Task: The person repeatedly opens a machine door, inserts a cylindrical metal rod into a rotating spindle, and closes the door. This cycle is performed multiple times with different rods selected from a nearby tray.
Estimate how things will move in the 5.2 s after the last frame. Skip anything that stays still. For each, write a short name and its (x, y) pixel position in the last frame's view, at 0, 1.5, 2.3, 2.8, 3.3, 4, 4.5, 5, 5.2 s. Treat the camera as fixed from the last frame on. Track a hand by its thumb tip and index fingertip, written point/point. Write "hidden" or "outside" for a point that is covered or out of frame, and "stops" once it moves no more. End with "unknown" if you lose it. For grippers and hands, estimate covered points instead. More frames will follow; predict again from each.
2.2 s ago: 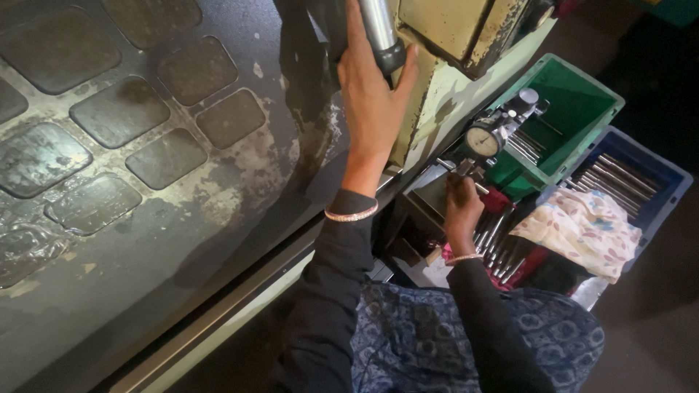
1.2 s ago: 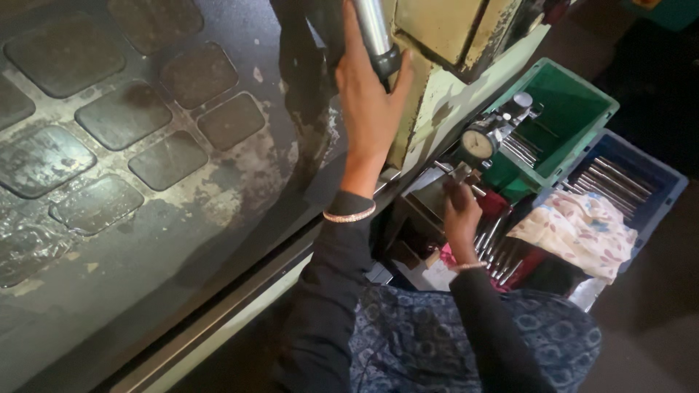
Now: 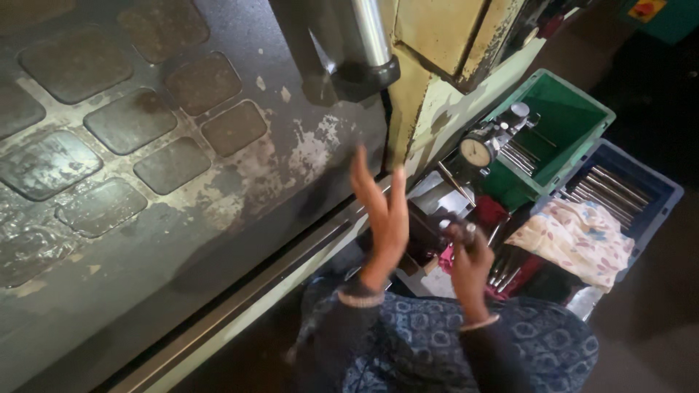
shiny machined steel rod: (459, 229) (444, 229) (436, 250) (442, 246) (467, 243) (478, 224) (411, 269) (449, 240) (429, 247)
flat metal snap gauge: hidden (424, 242) (423, 259) (433, 248) (426, 214) (403, 224) (397, 263) (400, 278) (402, 282)
left hand: (398, 176)/(361, 152) (408, 228)/(420, 237) (426, 236)/(436, 248) (428, 230)/(435, 246) (413, 203)/(424, 215) (387, 215)/(401, 213) (405, 238)/(419, 235) (411, 238)/(423, 233) (412, 233)/(426, 228)
right hand: (453, 233)/(456, 229) (462, 238)/(454, 248) (452, 257)/(437, 267) (442, 262)/(437, 242) (446, 248)/(447, 246) (470, 237)/(472, 234) (437, 263)/(426, 245) (460, 254)/(454, 239) (443, 266)/(448, 246)

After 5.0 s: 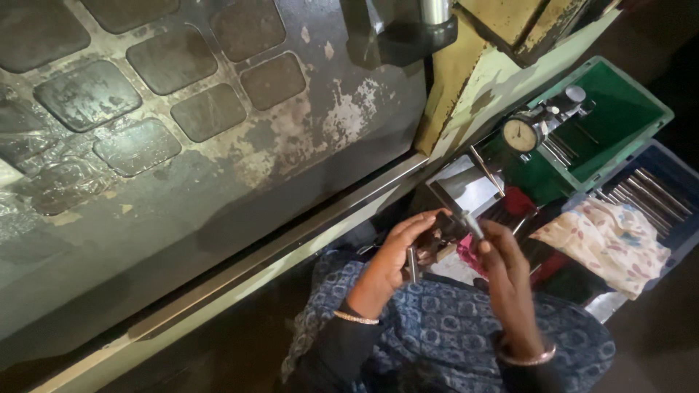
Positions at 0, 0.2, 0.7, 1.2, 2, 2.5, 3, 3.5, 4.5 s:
shiny machined steel rod: (472, 226) (451, 231) (450, 228) (448, 236) (463, 245) (454, 244) (435, 263) (449, 245) (484, 158)
flat metal snap gauge: (415, 260) (417, 265) (417, 266) (412, 267) (454, 240) (437, 225) (414, 237) (425, 231) (437, 242)
left hand: (431, 221)/(444, 216) (433, 216)/(448, 212) (437, 218)/(449, 216) (434, 215)/(446, 215) (452, 219)/(462, 218) (428, 206)/(434, 204) (414, 196)/(424, 193) (402, 206)/(435, 213) (416, 234)/(422, 233)
right hand: (482, 242)/(477, 226) (464, 252)/(471, 232) (462, 250)/(474, 235) (469, 258)/(466, 242) (451, 261)/(453, 251) (440, 240)/(440, 233) (440, 258)/(431, 232) (445, 255)/(446, 236) (500, 169)/(498, 169)

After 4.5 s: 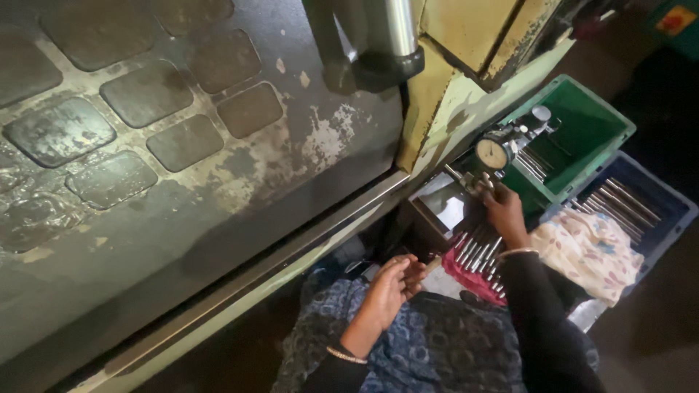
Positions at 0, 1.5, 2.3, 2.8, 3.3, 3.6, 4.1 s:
flat metal snap gauge: (426, 270) (431, 264) (430, 269) (429, 273) (433, 268) (432, 262) (433, 247)
dark unfinished metal rod: hidden hidden hidden (502, 243) (479, 258) (463, 244) (458, 270)
left hand: (405, 263)/(411, 261) (410, 248)/(418, 244) (407, 258)/(414, 256) (403, 260)/(410, 256) (413, 260)/(420, 257) (419, 253)/(429, 250) (431, 251)/(443, 239)
right hand: (484, 192)/(482, 191) (502, 225)/(516, 218) (457, 270)/(485, 238) (495, 257)/(497, 239) (489, 251)/(478, 247) (479, 259)/(460, 250) (475, 279)/(452, 265)

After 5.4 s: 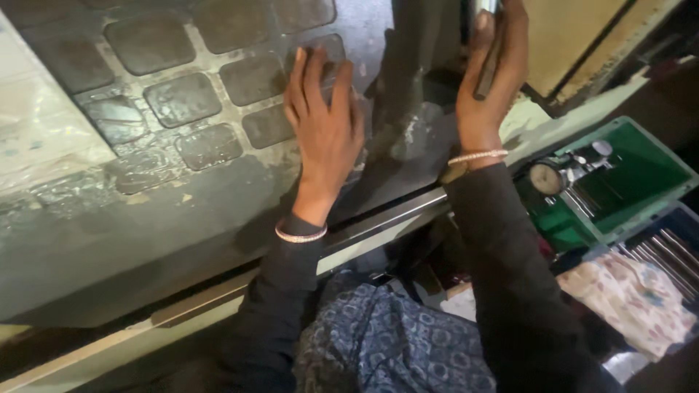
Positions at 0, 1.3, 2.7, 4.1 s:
left hand: (349, 98)/(347, 64) (351, 117)/(352, 101) stops
right hand: (484, 22)/outside (458, 44)/(480, 23) (455, 47)/(479, 22) (453, 54)/(477, 29)

